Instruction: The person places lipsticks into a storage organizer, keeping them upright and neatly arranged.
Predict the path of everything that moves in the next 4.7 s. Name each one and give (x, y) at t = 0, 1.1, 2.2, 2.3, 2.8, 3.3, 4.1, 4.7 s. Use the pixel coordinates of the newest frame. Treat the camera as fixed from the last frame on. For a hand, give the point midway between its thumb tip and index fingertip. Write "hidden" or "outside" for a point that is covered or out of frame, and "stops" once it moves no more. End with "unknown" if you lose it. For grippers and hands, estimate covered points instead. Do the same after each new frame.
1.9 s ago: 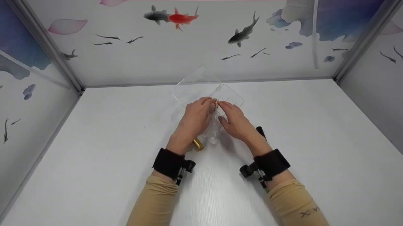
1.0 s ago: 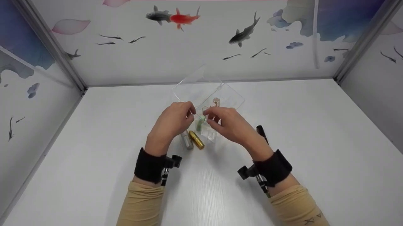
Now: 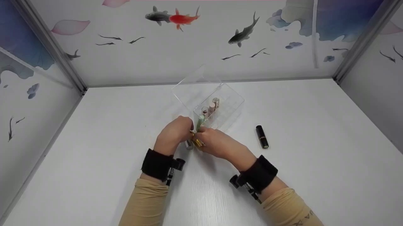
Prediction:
gold lipstick: (197, 141) (198, 138) (215, 108) (217, 106) (220, 96) (223, 90) hidden hidden
left hand: (194, 137) (197, 137) (214, 107) (217, 104) (225, 96) (226, 90) (227, 95) (225, 99)
right hand: (201, 145) (203, 143) (221, 114) (223, 111) (224, 102) (226, 99) (226, 99) (226, 103)

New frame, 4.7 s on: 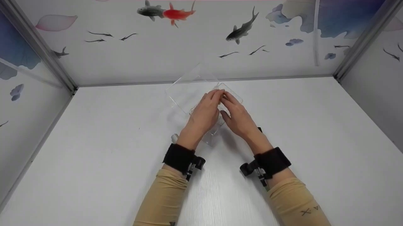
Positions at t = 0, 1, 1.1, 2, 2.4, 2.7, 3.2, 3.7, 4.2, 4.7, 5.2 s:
silver lipstick: (176, 137) (176, 137) (176, 137) (176, 137) (176, 137) (176, 137) (179, 153) (183, 155) (186, 149) (191, 146) (210, 120)
left hand: (222, 100) (222, 105) (222, 105) (211, 104) (193, 112) (180, 127) (179, 140) (179, 144) (186, 141) (197, 134) (212, 108)
right hand: (223, 104) (221, 108) (221, 108) (219, 109) (201, 119) (189, 144) (184, 153) (188, 155) (192, 147) (203, 139) (214, 116)

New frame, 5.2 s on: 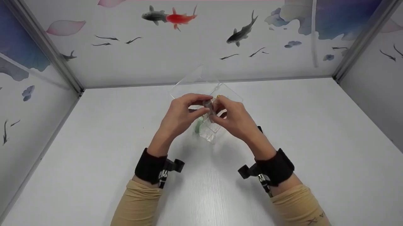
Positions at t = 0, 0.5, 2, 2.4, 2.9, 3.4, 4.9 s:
silver lipstick: (209, 107) (212, 94) (228, 89) (228, 91) (228, 92) (227, 91) (223, 91)
left hand: (213, 106) (217, 93) (232, 91) (231, 91) (230, 95) (228, 97) (226, 100)
right hand: (215, 114) (217, 105) (232, 92) (232, 92) (234, 95) (234, 96) (233, 99)

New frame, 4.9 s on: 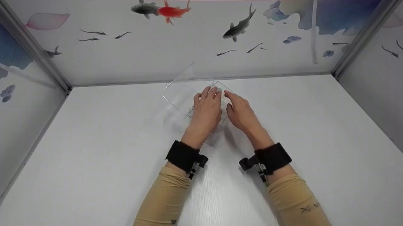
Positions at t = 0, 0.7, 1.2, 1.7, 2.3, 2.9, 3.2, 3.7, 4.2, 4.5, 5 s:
black lipstick: hidden (259, 140) (259, 140) (260, 142) (256, 136) (239, 118) (232, 115) (215, 115) (205, 117) (203, 121) (202, 125)
left hand: (222, 100) (238, 114) (254, 141) (260, 152) (255, 148) (243, 119) (237, 111) (222, 110) (213, 110) (210, 114) (209, 119)
right hand: (230, 99) (249, 118) (257, 129) (260, 137) (257, 139) (243, 123) (234, 120) (220, 113) (210, 112) (207, 116) (207, 121)

